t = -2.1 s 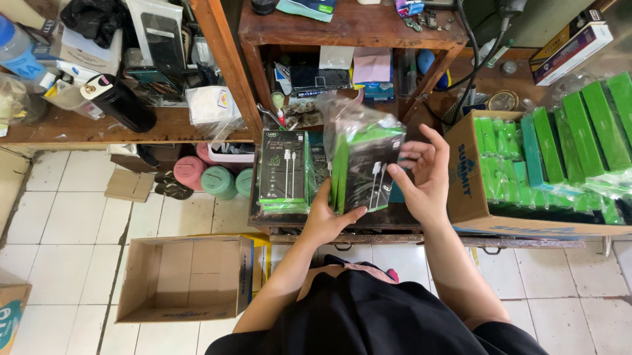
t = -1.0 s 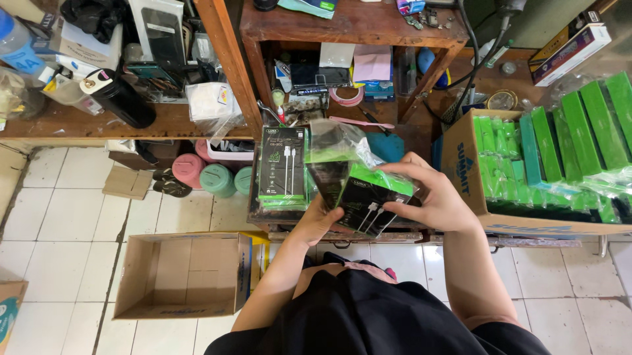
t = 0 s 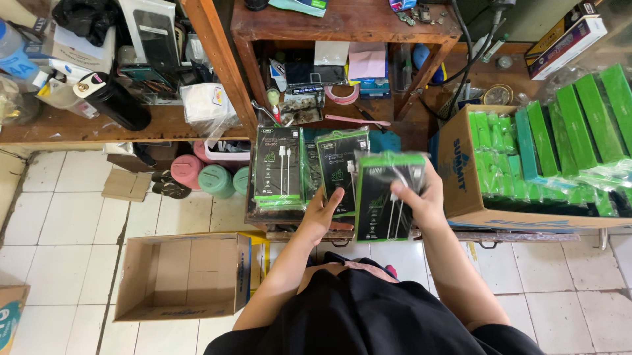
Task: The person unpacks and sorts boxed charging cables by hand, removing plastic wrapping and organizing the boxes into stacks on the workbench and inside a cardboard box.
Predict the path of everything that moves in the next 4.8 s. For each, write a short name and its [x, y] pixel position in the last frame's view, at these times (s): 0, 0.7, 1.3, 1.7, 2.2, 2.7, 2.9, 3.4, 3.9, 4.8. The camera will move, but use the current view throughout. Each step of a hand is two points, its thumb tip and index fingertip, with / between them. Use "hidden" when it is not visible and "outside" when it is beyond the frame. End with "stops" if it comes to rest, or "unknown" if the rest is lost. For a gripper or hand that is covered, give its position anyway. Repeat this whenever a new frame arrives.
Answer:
plastic-wrapped black and green cable boxes: [380, 193] [362, 188] [337, 171] [329, 169] [328, 167] stops
plastic-wrapped black and green cable boxes: [605, 116] [605, 116] [605, 116] [605, 116] [605, 116] [605, 116] [605, 116] [605, 116] [605, 116] outside
left hand: [338, 191]/[336, 184] [331, 197]/[345, 212] [335, 209]/[330, 205] [327, 206]/[328, 204] [327, 204]/[329, 205] [326, 202]/[326, 203] [345, 206]/[347, 206] [482, 190]/[478, 186] outside/[628, 127] [622, 148]/[588, 115]
right hand: [394, 188]/[398, 165] [371, 168]/[386, 160] [345, 155]/[352, 152] [335, 155]/[348, 147] [327, 153]/[342, 134] [328, 157]/[347, 132] [350, 144]/[367, 127] [546, 169]/[581, 139] outside outside

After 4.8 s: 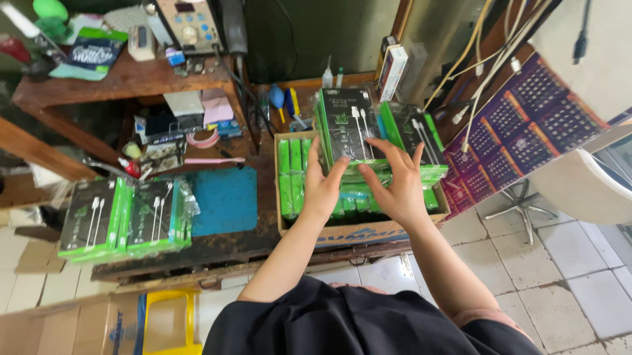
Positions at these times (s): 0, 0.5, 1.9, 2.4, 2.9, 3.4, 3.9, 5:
plastic-wrapped black and green cable boxes: [348, 126] [301, 163] [176, 202] [169, 201] [166, 204] [158, 207] [150, 206] [140, 203]
left hand: [345, 159]/[324, 134] [254, 209]/[249, 169] [132, 254]/[105, 238] [121, 245]/[112, 234] [127, 246]/[121, 241] [131, 247]/[125, 243] [135, 243]/[125, 241] [346, 172]/[336, 149]
right hand: [361, 166]/[370, 141] [302, 138]/[331, 88] [170, 199]/[181, 195] [157, 201]/[173, 193] [165, 202]/[179, 190] [165, 214]/[181, 202] [162, 221]/[177, 205] [395, 171]/[410, 154]

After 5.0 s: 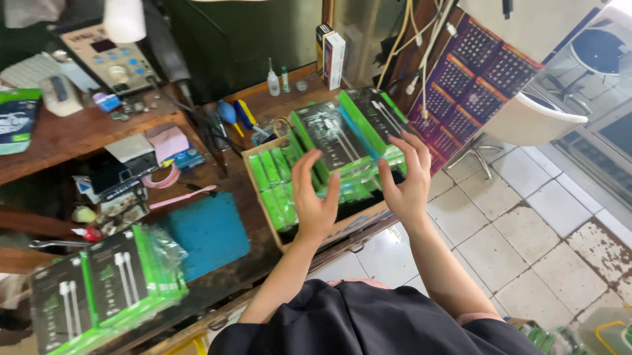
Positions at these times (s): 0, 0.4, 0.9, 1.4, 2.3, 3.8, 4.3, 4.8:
plastic-wrapped black and green cable boxes: [377, 120] [391, 114] [371, 125] [339, 144] [151, 230] [45, 289] stops
left hand: [337, 173]/[321, 153] [354, 162]/[322, 146] [350, 170]/[315, 153] [344, 174]/[309, 157] [148, 269]/[118, 254] [34, 320]/[21, 308] [32, 322]/[17, 311] [2, 337]/outside
right hand: [382, 159]/[392, 139] [394, 149]/[418, 121] [379, 163]/[394, 128] [363, 175]/[372, 139] [197, 247]/[192, 214] [80, 305]/[92, 272] [80, 312]/[85, 281] [82, 317]/[84, 285]

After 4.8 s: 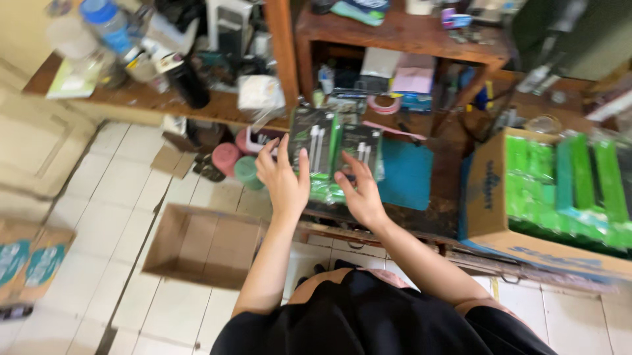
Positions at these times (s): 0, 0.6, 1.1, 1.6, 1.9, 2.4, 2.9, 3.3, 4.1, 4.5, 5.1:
plastic-wrapped black and green cable boxes: [602, 177] [602, 177] [602, 177] [618, 172] [602, 168] [610, 164] [593, 164] [551, 151] [384, 156] [376, 153] [373, 152]
left hand: [304, 154]/[287, 138] [536, 186]/[539, 173] outside outside outside/[609, 174] [630, 192]/[600, 172] [613, 190]/[589, 162] [573, 191]/[553, 155] [378, 184]/[359, 161] [383, 192]/[362, 169] [360, 193]/[359, 180]
right hand: [337, 175]/[344, 153] [588, 205]/[612, 188] outside outside outside outside [606, 219]/outside [564, 210]/[596, 175] [392, 200]/[409, 166] [387, 197]/[406, 165] [385, 199]/[400, 168]

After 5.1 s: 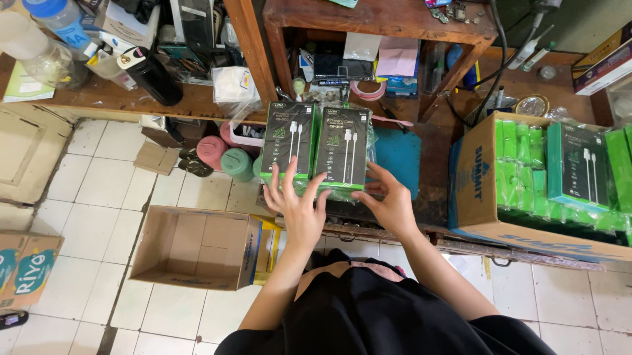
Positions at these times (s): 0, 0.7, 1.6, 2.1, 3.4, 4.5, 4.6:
wrapped cable boxes with blue and green sides: outside outside outside outside [589, 140] [327, 125] [312, 122]
left hand: [328, 191]/[326, 178] [377, 194]/[365, 179] outside outside [583, 185]/[569, 158] [297, 182]/[286, 156] [287, 178]/[273, 153]
right hand: [355, 195]/[370, 162] [381, 201]/[409, 166] outside outside [594, 205]/outside [381, 129]/[374, 93] [358, 135]/[353, 101]

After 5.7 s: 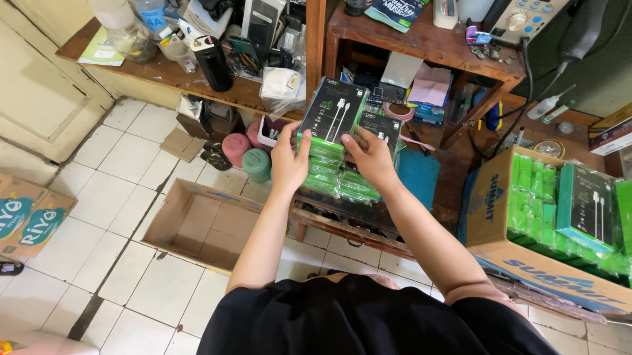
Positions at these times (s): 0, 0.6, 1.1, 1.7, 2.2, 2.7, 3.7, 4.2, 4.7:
black and green cable box: outside outside outside outside outside outside [616, 207] [606, 207] [606, 202]
black and teal cable box: [589, 207] [589, 207] [589, 207] [589, 207] [589, 207] [589, 207] [594, 243] [584, 243] [572, 183]
left hand: [308, 131]/[304, 122] [303, 140]/[297, 132] [314, 136]/[307, 122] [499, 201]/[506, 190] outside [621, 241]/[627, 217] [614, 225]/[608, 206] [601, 230]/[593, 205] [610, 235]/[603, 200]
right hand: [346, 137]/[353, 126] [341, 147]/[351, 133] [352, 152]/[358, 136] [529, 206]/[540, 194] outside outside [621, 248]/outside [610, 250]/outside [606, 252]/outside

